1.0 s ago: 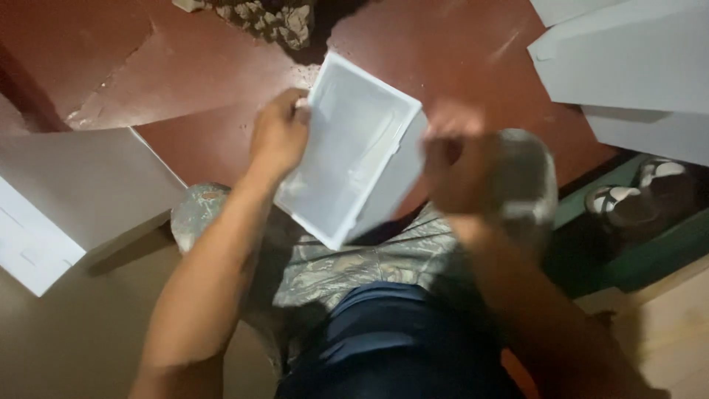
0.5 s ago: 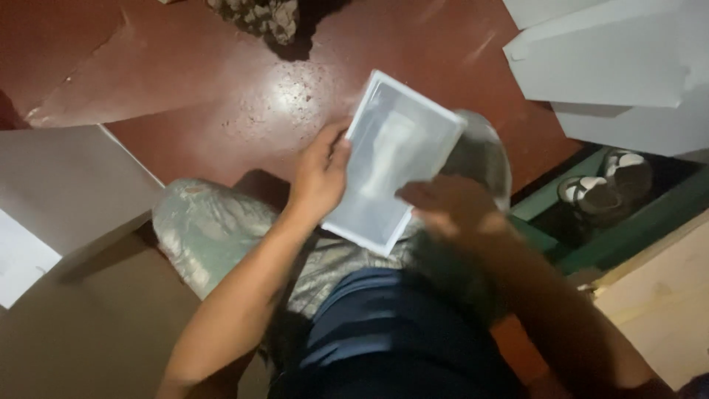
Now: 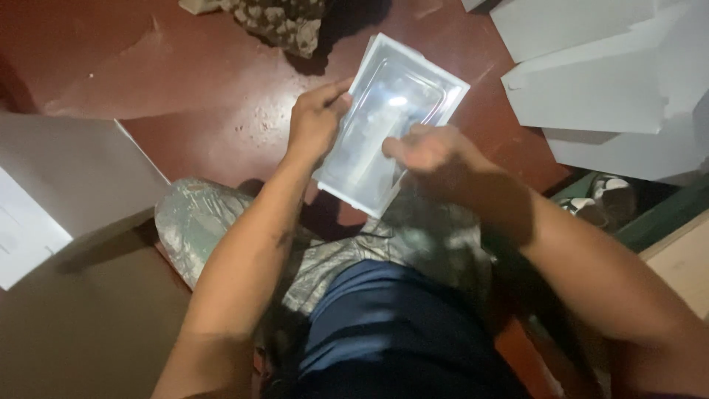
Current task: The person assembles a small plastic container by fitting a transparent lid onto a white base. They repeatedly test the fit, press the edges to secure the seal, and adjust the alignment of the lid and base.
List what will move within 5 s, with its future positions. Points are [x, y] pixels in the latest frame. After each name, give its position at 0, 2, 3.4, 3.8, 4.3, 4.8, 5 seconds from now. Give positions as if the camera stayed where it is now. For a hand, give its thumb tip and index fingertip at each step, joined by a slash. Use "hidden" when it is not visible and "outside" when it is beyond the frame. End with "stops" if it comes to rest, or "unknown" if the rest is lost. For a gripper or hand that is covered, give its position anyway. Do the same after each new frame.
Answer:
white plastic box with clear hinged lid: [390, 127] [375, 86] [427, 108] [440, 128] [418, 125] stops
left hand: [348, 99]/[353, 80] [355, 152]/[287, 87] [337, 117]/[334, 127] [390, 112]/[373, 68] [421, 79]/[402, 26] stops

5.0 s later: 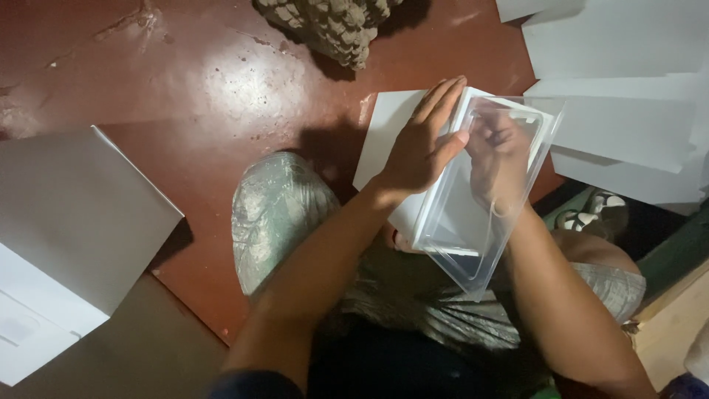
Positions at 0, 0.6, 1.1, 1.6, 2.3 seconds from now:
left hand: [461, 136]/[458, 80] [459, 132]/[454, 80] [456, 133]/[452, 86] [454, 112]/[457, 77] [450, 134]/[445, 92]
right hand: [464, 134]/[468, 108] [457, 131]/[447, 118] [458, 134]/[453, 110] [470, 121]/[469, 108] [470, 155]/[457, 145]

